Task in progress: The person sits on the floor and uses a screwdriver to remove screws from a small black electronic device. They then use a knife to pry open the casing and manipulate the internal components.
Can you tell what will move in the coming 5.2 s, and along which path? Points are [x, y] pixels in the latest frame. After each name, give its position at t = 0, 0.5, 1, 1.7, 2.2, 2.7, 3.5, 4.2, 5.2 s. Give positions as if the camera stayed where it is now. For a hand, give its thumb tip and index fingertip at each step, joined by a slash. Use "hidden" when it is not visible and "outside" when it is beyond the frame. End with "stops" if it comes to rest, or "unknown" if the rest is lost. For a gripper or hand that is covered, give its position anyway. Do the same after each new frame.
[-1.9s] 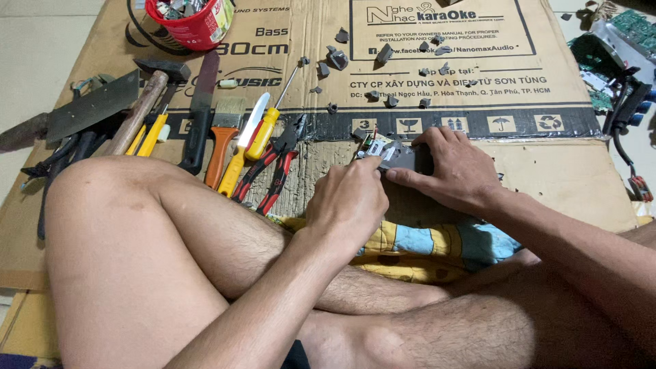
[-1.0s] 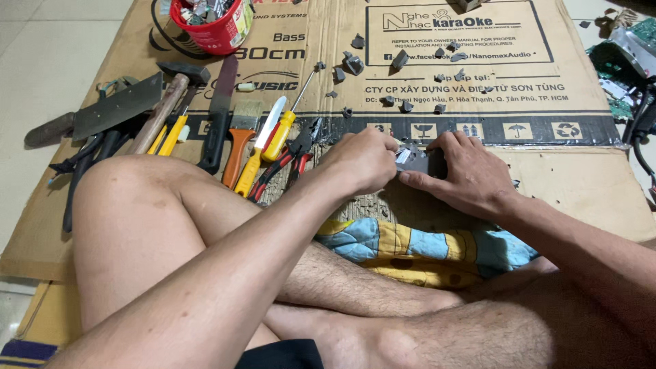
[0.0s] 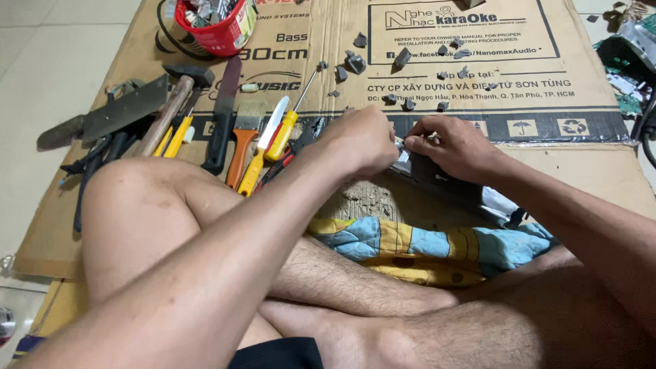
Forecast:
black electronic device with power cord: [451, 184] [447, 177] [451, 181] [448, 180] [443, 181] [457, 183] [465, 181] [448, 183] [452, 171]
flathead screwdriver with amber handle: [379, 141] [398, 123] hidden hidden [399, 129] [384, 155] [388, 166] [383, 185] [357, 193]
left hand: [389, 148]/[395, 156] [405, 139]/[385, 138] [392, 137]/[405, 144] [393, 140]/[403, 149] [411, 134]/[402, 138] [397, 160]/[406, 168] [402, 164]/[413, 162] [399, 186]/[404, 178] [367, 192]/[375, 187]
right hand: [406, 142]/[407, 141] [421, 177]/[439, 152] [420, 176]/[440, 152] [420, 172]/[437, 151] [418, 176]/[435, 152] [419, 172]/[435, 150] [410, 144]/[407, 136] [418, 129]/[422, 135] [418, 178]/[442, 144]

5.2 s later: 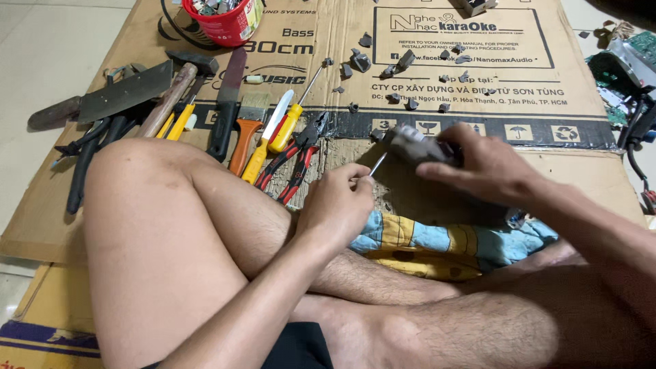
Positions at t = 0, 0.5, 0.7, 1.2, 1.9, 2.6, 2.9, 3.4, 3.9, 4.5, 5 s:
black electronic device with power cord: [449, 169] [462, 157] [451, 171] [452, 176] [456, 174] [450, 177] [451, 172] [441, 183] [443, 187] [462, 161] [462, 171]
flathead screwdriver with amber handle: [359, 184] [366, 186] [365, 189] [361, 193] [368, 186] [355, 180] [359, 172] [358, 182] [363, 194] [359, 178] [339, 193]
left hand: [371, 183]/[376, 180] [374, 184]/[378, 173] [375, 184]/[380, 172] [352, 207]/[364, 198] [368, 188]/[379, 188] [360, 167]/[383, 168] [367, 157]/[378, 149] [362, 167]/[379, 174] [368, 177]/[387, 187] [366, 168]/[376, 191] [291, 141]/[268, 114]
right hand: [417, 175]/[440, 143] [422, 171]/[466, 156] [431, 192]/[450, 172] [409, 189]/[451, 177] [402, 186]/[441, 172] [399, 180]/[431, 165] [401, 172]/[429, 151] [404, 191]/[407, 155] [403, 193]/[407, 152] [441, 168]/[454, 141] [411, 164]/[429, 131]

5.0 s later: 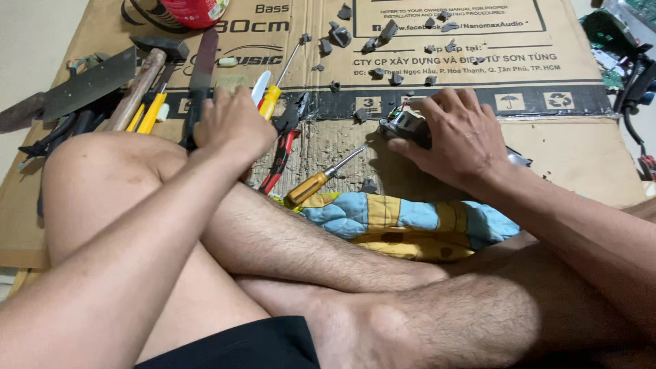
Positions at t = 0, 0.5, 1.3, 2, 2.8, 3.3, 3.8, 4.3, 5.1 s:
black electronic device with power cord: [451, 147] [459, 145] [452, 149] [444, 157] [454, 161] [461, 157] [457, 153] [442, 170] [437, 167]
pliers with red and black handles: [287, 135] [287, 135] [283, 133] [284, 122] [324, 149] [330, 144] [329, 142] [339, 149] [310, 152]
small black electronic component: hidden hidden hidden hidden hidden hidden hidden [390, 132] [420, 113]
left hand: [270, 126]/[244, 99] [264, 124]/[246, 103] [284, 165]/[271, 130] [271, 154]/[265, 126] [302, 163]/[318, 136] [312, 156]/[319, 136] [318, 164]/[318, 161] [335, 174]/[325, 175] [319, 152]/[307, 125]
right hand: [398, 143]/[416, 106] [399, 121]/[407, 116] [406, 158]/[438, 119] [400, 161]/[419, 130] [405, 162]/[416, 134] [415, 146]/[420, 130] [410, 144]/[419, 126] [386, 155]/[401, 100] [426, 101]/[408, 120]

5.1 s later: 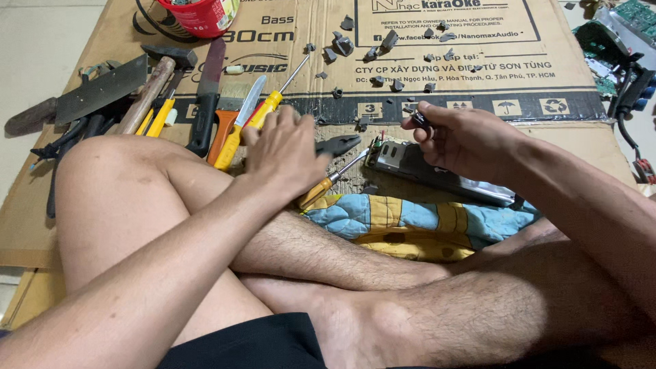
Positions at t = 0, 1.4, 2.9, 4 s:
black electronic device with power cord: [436, 172] [436, 172] [449, 146] [437, 160]
flathead screwdriver with amber handle: [330, 180] [330, 180] [312, 142] [331, 162]
pliers with red and black handles: [313, 156] [279, 136] stops
small black electronic component: [418, 118] hidden hidden [453, 119]
left hand: [321, 156]/[309, 131] [291, 115]/[284, 120] [325, 130]/[333, 144] [365, 163]/[367, 176]
right hand: [424, 106]/[407, 125] [412, 119]/[413, 134] [412, 160]/[433, 140] [403, 182]/[426, 154]

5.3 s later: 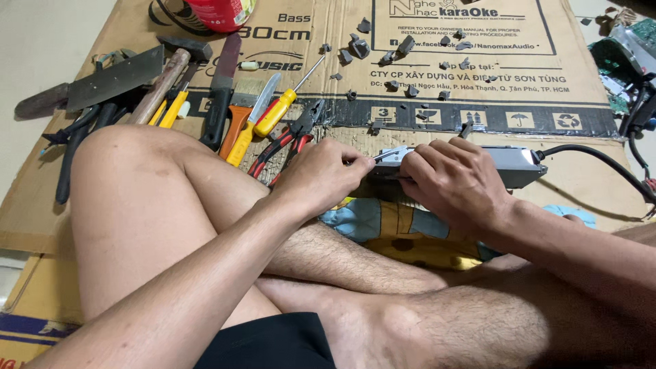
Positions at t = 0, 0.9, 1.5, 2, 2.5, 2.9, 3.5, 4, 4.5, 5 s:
black electronic device with power cord: [456, 164] [454, 162] [441, 136] [438, 138] [455, 168] [481, 147] [468, 166] stops
flathead screwdriver with amber handle: [357, 166] [357, 153] [352, 155] [332, 138] [326, 144] [333, 148] [345, 150] stops
screwdriver with yellow and red handle: [288, 95] [288, 95] [288, 95] [288, 95] [288, 95] [288, 95] [286, 95] [329, 128] [355, 163] [363, 171]
left hand: [367, 161]/[372, 170] [378, 150]/[377, 147] [372, 157]/[368, 168] [341, 151]/[342, 148] [339, 162]/[321, 141] [343, 163]/[327, 144] [283, 121]/[274, 99] [322, 147]/[313, 132] [345, 175]/[347, 160] [351, 184]/[354, 169]
right hand: [403, 178]/[419, 179] [408, 163]/[414, 157] [402, 172]/[408, 167] [397, 162]/[402, 125] [412, 196]/[438, 161] [437, 149]/[466, 119] [418, 159]/[447, 140] [425, 149]/[440, 120] [422, 148]/[440, 121] [420, 145]/[438, 120]

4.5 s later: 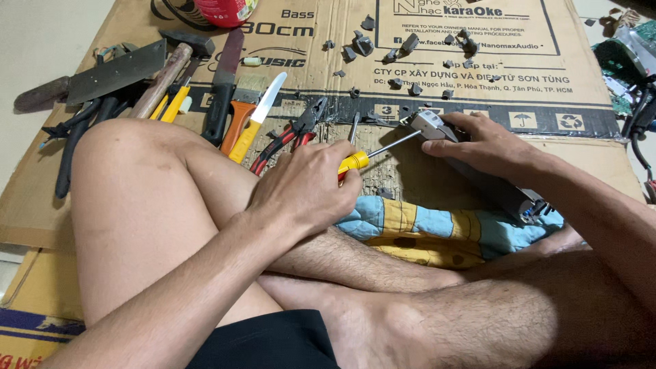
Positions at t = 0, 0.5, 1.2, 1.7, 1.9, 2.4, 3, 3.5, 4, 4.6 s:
screwdriver with yellow and red handle: [359, 160] [366, 168] [364, 166] [365, 169] [365, 166] [368, 173] [366, 180] [367, 175] [369, 182] [369, 180]
left hand: [349, 172]/[351, 157] [354, 181]/[357, 166] [365, 184]/[350, 169] [375, 148]/[373, 174] [373, 179]/[359, 176] [375, 185]/[362, 181] [368, 168]/[357, 191] [373, 168]/[370, 188] [373, 163]/[371, 192] [378, 165]/[370, 193]

